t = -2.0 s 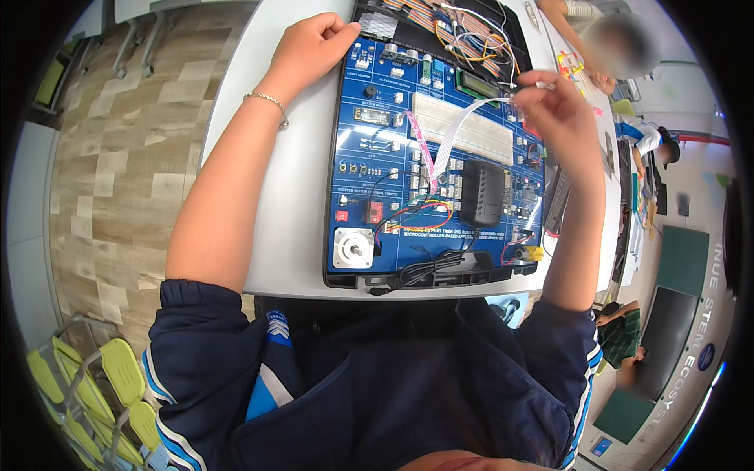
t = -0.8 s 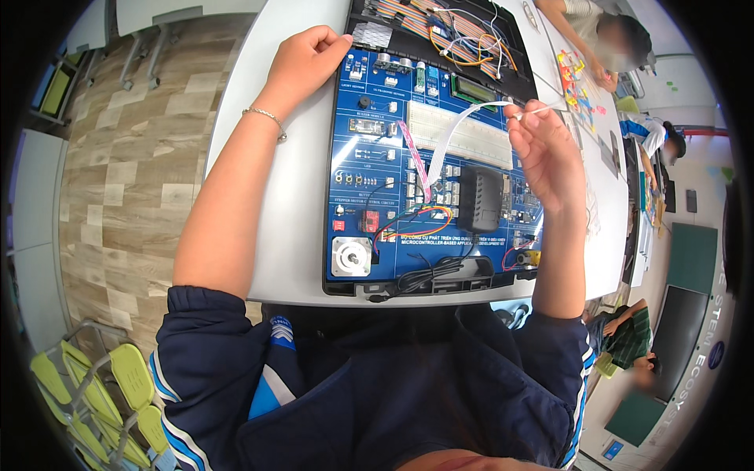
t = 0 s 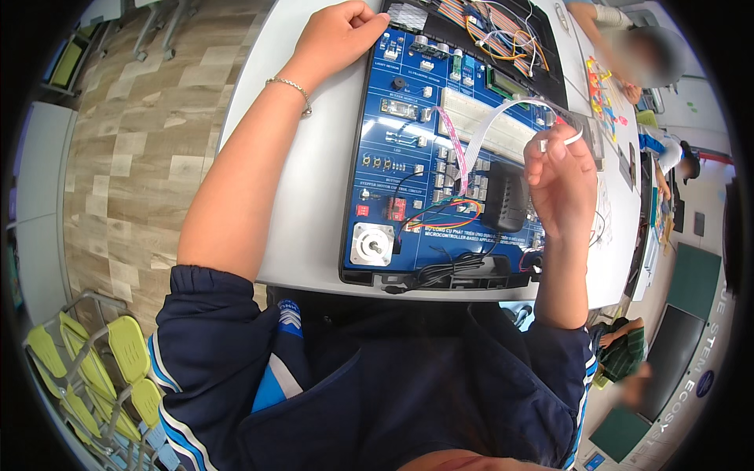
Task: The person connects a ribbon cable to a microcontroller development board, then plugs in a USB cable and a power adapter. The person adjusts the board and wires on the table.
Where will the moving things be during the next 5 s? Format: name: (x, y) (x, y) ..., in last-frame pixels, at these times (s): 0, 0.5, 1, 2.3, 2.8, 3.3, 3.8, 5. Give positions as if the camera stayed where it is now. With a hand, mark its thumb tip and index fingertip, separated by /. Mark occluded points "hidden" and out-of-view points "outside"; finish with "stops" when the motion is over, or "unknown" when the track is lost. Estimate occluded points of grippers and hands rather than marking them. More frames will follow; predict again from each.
narrow white ribbon cable: (573, 139) (541, 147) (545, 166) (514, 184) (477, 190) (502, 177) (514, 172) (553, 186)
right hand: (555, 144)/(545, 136) (492, 137)/(489, 119) (478, 140)/(478, 129) (443, 145)/(435, 129) (444, 152)/(435, 138) (444, 148)/(440, 135) (451, 142)/(445, 132) (547, 195)/(551, 179)

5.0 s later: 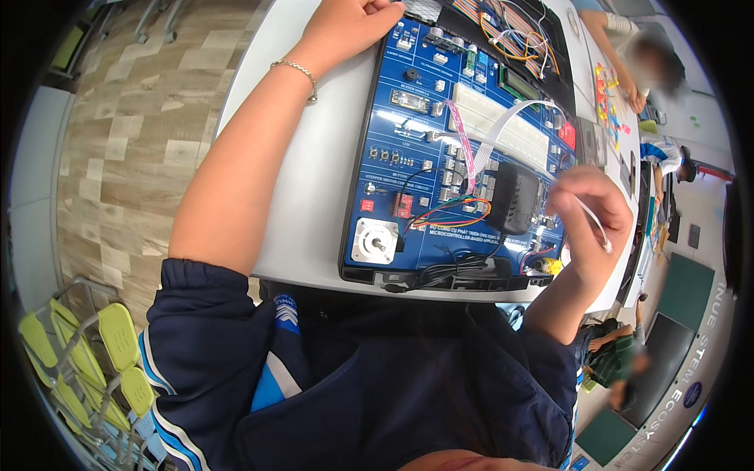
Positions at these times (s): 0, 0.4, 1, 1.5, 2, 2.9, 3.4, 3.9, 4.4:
narrow white ribbon cable: (565, 192) (505, 153) (474, 180) (467, 194) (470, 190) (467, 195) (495, 156) (508, 154) (517, 155)
left hand: (396, 9)/(380, 19) (388, 9)/(373, 22) (374, 8)/(360, 25) (374, 8)/(363, 25) (375, 5)/(366, 24) (371, 4)/(360, 22) (371, 3)/(361, 21) (380, 3)/(369, 20) (382, 6)/(366, 21)
right hand: (556, 199)/(562, 183) (576, 208)/(576, 188) (527, 213)/(533, 196) (516, 239)/(523, 217) (518, 241)/(526, 217) (517, 243)/(525, 214) (537, 222)/(541, 181) (533, 228)/(532, 198) (556, 230)/(548, 191)

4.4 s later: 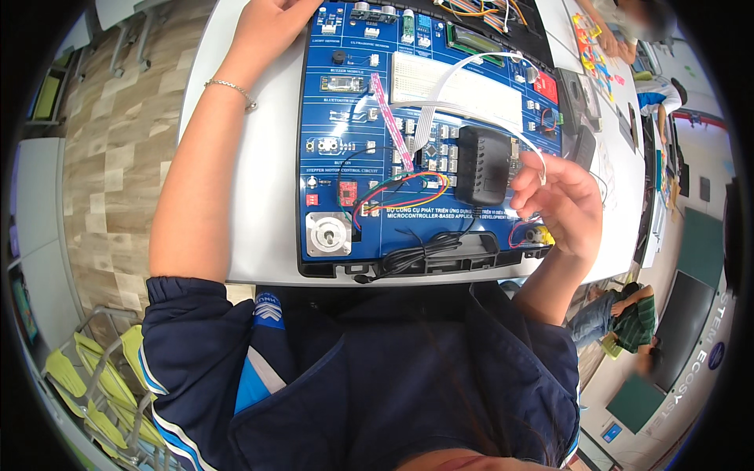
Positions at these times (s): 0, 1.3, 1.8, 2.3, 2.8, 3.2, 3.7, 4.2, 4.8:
narrow white ribbon cable: (483, 118) (467, 114) (470, 124) (452, 147) (450, 131) (450, 114) (450, 112) (450, 116) (471, 105)
right hand: (542, 196)/(525, 153) (520, 122)/(524, 108) (515, 121)/(522, 107) (473, 145)/(466, 138) (468, 152)/(469, 140) (461, 147)/(462, 134) (469, 150)/(464, 134) (473, 144)/(458, 130) (499, 208)/(492, 190)

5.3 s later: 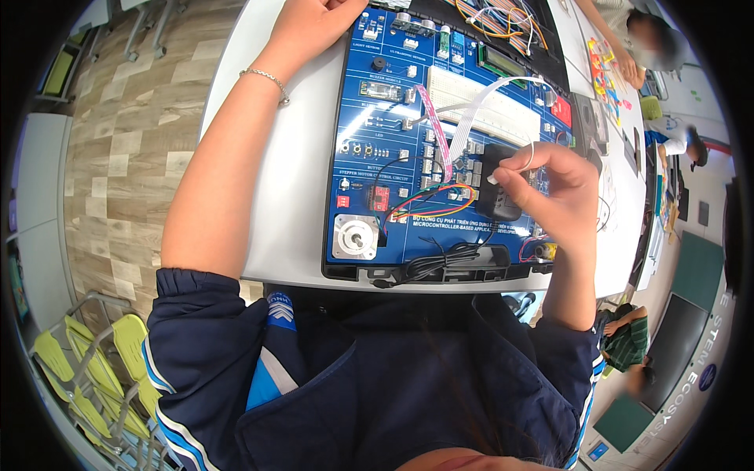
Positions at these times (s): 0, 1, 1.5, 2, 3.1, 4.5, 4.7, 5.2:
narrow white ribbon cable: (492, 111) (479, 117) (476, 121) (468, 139) (473, 127) (480, 133) stops
right hand: (498, 174)/(507, 173) (489, 162)/(486, 155) (487, 164)/(484, 156) (488, 187)/(477, 160) (487, 173)/(493, 164) (557, 103)/(557, 96) (549, 47)/(551, 52) (497, 22)/(511, 31)

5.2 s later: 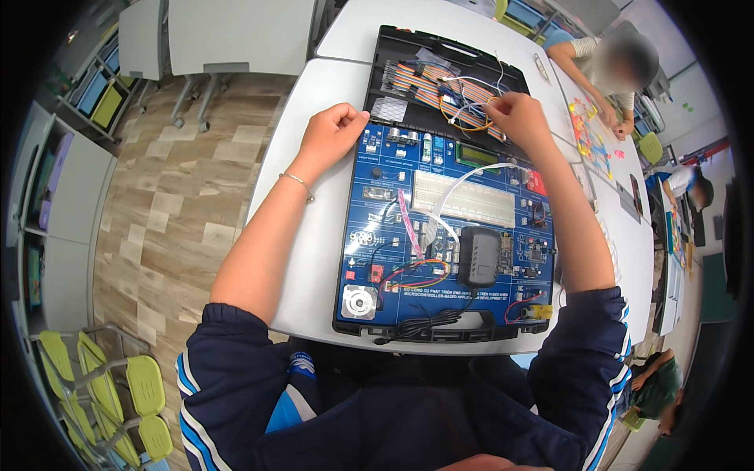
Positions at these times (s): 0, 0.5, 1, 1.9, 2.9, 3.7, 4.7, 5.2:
white ribbon cable with pink markings: (475, 81) (468, 85) (548, 94) (524, 187) (546, 241) (562, 238) (560, 235) (540, 294)
right hand: (479, 114)/(493, 118) (455, 103)/(464, 109) (543, 77)/(525, 73) (533, 197)/(505, 166) (547, 250)/(541, 229) (524, 252)/(524, 214) (504, 239)/(514, 215) (487, 257)/(486, 242)

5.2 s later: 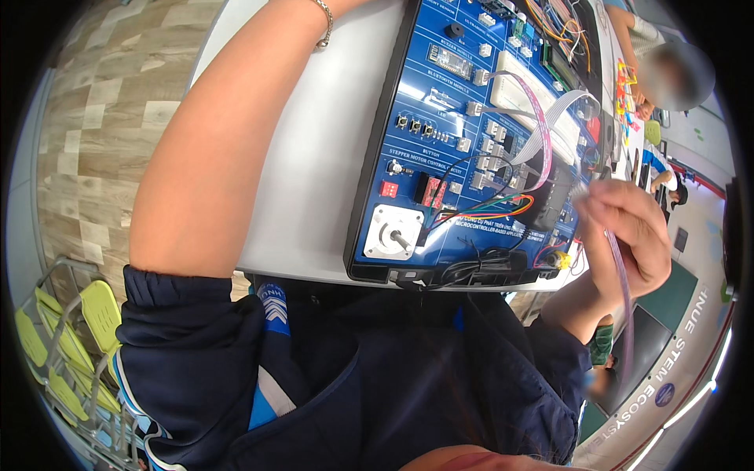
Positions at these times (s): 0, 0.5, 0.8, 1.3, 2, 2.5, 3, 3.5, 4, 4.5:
white ribbon cable with pink markings: (626, 288) (565, 279) (550, 273) (579, 281) (583, 281) (594, 272) (557, 284) (521, 275) (523, 271) (552, 295)
right hand: (572, 209)/(590, 197) (530, 182)/(533, 172) (525, 192)/(522, 162) (541, 172)/(551, 150) (532, 194)/(543, 169) (517, 206)/(538, 177) (517, 199)/(511, 169) (534, 158)/(527, 140) (520, 189)/(517, 159) (518, 191)/(519, 180)

